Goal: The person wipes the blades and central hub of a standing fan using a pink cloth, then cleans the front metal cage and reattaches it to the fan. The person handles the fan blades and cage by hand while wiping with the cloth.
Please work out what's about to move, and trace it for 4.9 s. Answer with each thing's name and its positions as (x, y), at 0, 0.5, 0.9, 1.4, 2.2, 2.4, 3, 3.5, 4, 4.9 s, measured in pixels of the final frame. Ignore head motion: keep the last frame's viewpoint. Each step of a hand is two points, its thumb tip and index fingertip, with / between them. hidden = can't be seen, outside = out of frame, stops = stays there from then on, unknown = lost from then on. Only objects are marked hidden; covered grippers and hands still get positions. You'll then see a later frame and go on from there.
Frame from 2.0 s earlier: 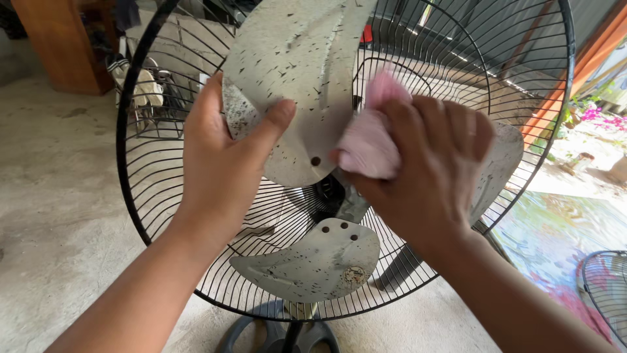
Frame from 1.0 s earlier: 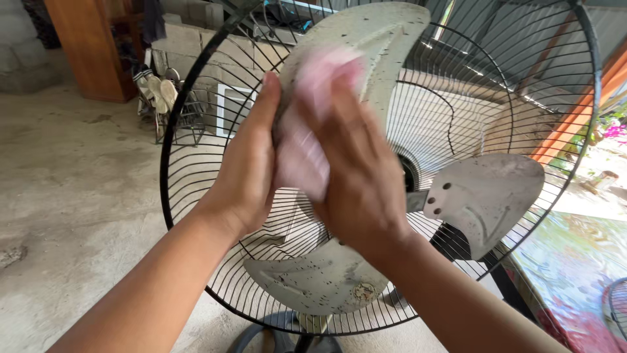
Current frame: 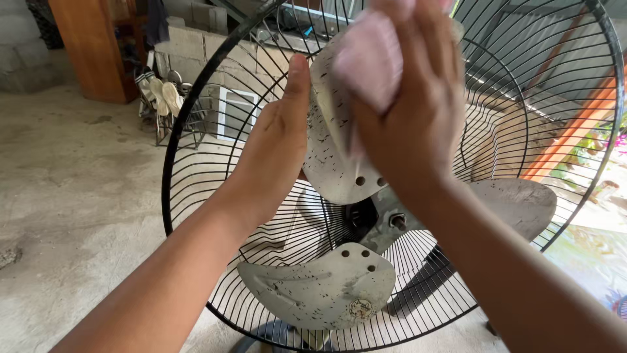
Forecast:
pink cloth: (372, 59) (375, 129) (322, 191) (376, 216) (400, 219) (392, 207) (390, 223) (530, 188) (386, 176) (446, 166)
three-blade metal fan rotor: (394, 220) (380, 209) (383, 201) (383, 214) (384, 217) (386, 213) (381, 215) (390, 214) (375, 208) (381, 211)
left hand: (297, 68)/(318, 85) (264, 95)/(305, 101) (197, 136)/(238, 132) (332, 239)/(324, 190) (356, 243)/(366, 216) (357, 244)/(364, 215) (361, 244)/(363, 228) (368, 238)/(340, 215) (348, 171)/(343, 163) (315, 145)/(310, 132)
right hand: (340, 76)/(375, 13) (354, 152)/(401, 89) (313, 229)/(313, 168) (356, 236)/(380, 199) (383, 231)/(405, 191) (374, 230)/(414, 178) (385, 235)/(400, 193) (489, 206)/(543, 167) (366, 200)/(406, 147) (395, 170)/(430, 133)

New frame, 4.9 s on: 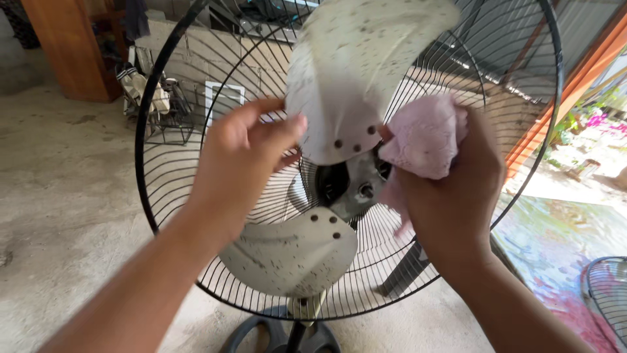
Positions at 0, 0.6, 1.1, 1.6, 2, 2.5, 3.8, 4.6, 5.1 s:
pink cloth: (423, 142) (320, 120) (287, 134) (269, 159) (279, 69) (272, 88) (247, 136) (368, 211) (402, 220)
three-blade metal fan rotor: (364, 190) (354, 191) (350, 184) (350, 191) (358, 192) (360, 195) (353, 188) (360, 184) (374, 188)
left hand: (297, 128)/(293, 118) (266, 114)/(278, 110) (236, 103)/(260, 113) (212, 110)/(242, 102) (257, 150)/(262, 122) (265, 139)/(267, 110) (176, 79)/(262, 98) (254, 168)/(206, 99) (341, 213)/(336, 165)
right hand: (376, 149)/(407, 112) (304, 163)/(324, 95) (271, 166)/(271, 98) (258, 186)/(247, 124) (260, 113)/(264, 43) (254, 108)/(258, 55) (232, 178)/(239, 100) (357, 219)/(366, 180) (389, 223)/(414, 184)

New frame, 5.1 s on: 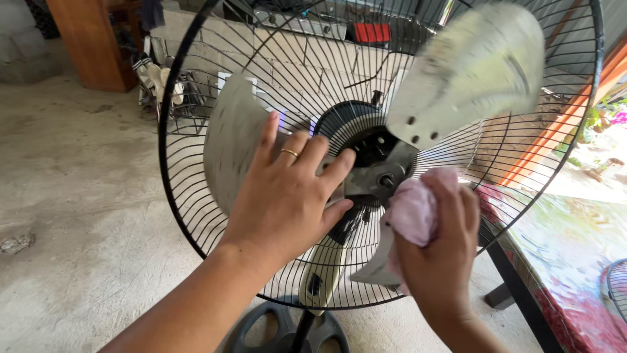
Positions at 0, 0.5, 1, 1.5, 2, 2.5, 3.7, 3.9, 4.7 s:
pink cloth: (413, 214) (400, 194) (472, 183) (432, 182) (508, 175) (456, 248) (423, 178) (417, 157) (439, 122)
three-blade metal fan rotor: (386, 180) (386, 185) (392, 183) (396, 185) (395, 186) (390, 193) (396, 180) (396, 186) (391, 190)
left hand: (350, 206)/(347, 156) (356, 208)/(348, 199) (379, 205)/(369, 187) (385, 200)/(379, 183) (381, 204)/(374, 197) (376, 205)/(370, 184) (389, 158)/(378, 146) (384, 127)/(388, 107) (391, 127)/(410, 105)
right hand: (400, 217)/(428, 177) (399, 215)/(410, 164) (436, 202)/(466, 153) (413, 177)/(435, 151) (526, 161)/(527, 157) (514, 209)/(499, 214) (414, 177)/(457, 144) (396, 165)/(452, 115) (418, 114)/(456, 49)

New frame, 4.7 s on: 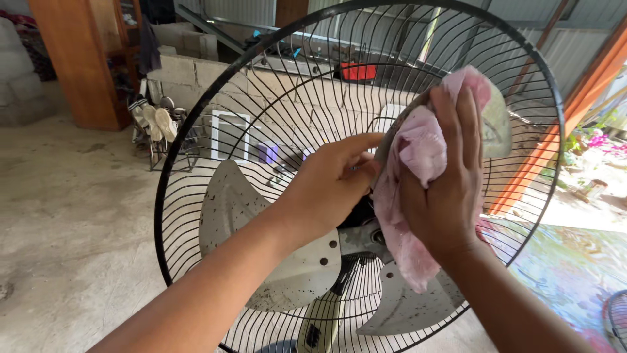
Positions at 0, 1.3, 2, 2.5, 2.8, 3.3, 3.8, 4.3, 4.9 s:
pink cloth: (416, 167) (436, 156) (452, 162) (530, 167) (513, 160) (409, 127) (401, 129) (370, 128) (356, 137)
left hand: (371, 171)/(388, 149) (398, 180)/(410, 172) (397, 173)/(401, 177) (336, 194)/(327, 180) (304, 212)/(301, 210) (284, 219)/(282, 201) (286, 216)/(281, 196) (284, 227)/(279, 213) (280, 234)/(277, 212)
right hand: (396, 159)/(425, 100) (418, 149)/(444, 106) (489, 109)/(523, 87) (570, 144)/(595, 126) (554, 138)/(574, 117) (403, 136)/(430, 73) (390, 138)/(389, 75) (370, 176)/(358, 93) (360, 178)/(340, 101)

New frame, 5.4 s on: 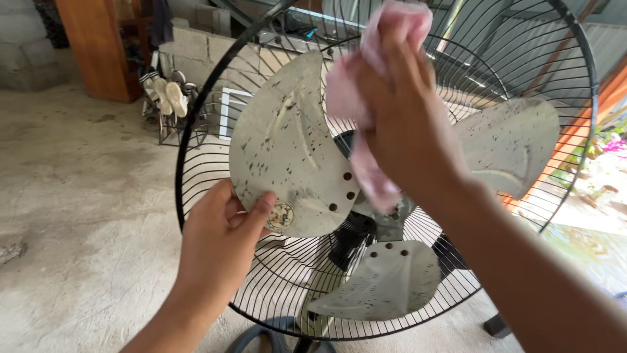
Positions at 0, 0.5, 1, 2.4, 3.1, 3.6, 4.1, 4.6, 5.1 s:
pink cloth: (361, 96) (328, 99) (426, 148) (418, 119) (429, 135) (398, 114) (374, 111) (372, 183) (370, 230)
left hand: (269, 194)/(263, 191) (272, 217)/(256, 252) (295, 241)/(256, 260) (386, 149)/(403, 131) (336, 168)/(340, 138) (296, 146)/(296, 136) (292, 150)/(289, 142) (279, 168)/(260, 150) (288, 178)/(244, 135)
right hand: (369, 118)/(354, 48) (342, 132)/(319, 60) (394, 182)/(440, 117) (404, 124)/(435, 62) (423, 126)/(465, 89) (385, 111)/(416, 44) (355, 105)/(391, 32) (374, 197)/(379, 147) (371, 260)/(361, 227)

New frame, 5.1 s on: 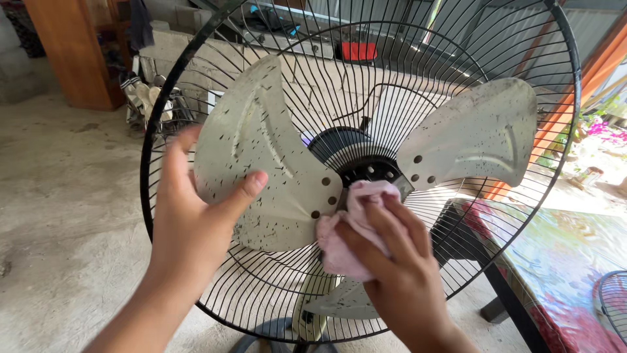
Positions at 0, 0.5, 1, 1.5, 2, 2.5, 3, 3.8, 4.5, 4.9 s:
pink cloth: (355, 224) (372, 231) (408, 224) (391, 162) (475, 113) (472, 176) (441, 200) (389, 218) (404, 233) (415, 226)
three-blade metal fan rotor: (374, 201) (373, 202) (373, 208) (375, 201) (383, 210) (396, 214) (379, 211) (374, 208) (378, 205) (376, 203)
left hand: (265, 174)/(218, 132) (339, 225)/(342, 183) (347, 233)/(339, 201) (370, 183)/(385, 114) (420, 115)/(425, 159) (440, 144)/(424, 163) (366, 152)/(364, 146) (345, 237)/(341, 214) (360, 230)/(357, 225) (357, 229)/(356, 225)
right hand: (358, 254)/(345, 221) (364, 252)/(392, 207) (411, 233)/(431, 199) (379, 198)/(399, 141) (449, 122)/(501, 88) (503, 147)/(494, 147) (436, 201)/(455, 166) (374, 201)/(391, 176) (386, 268)/(411, 217) (394, 250)/(430, 202)

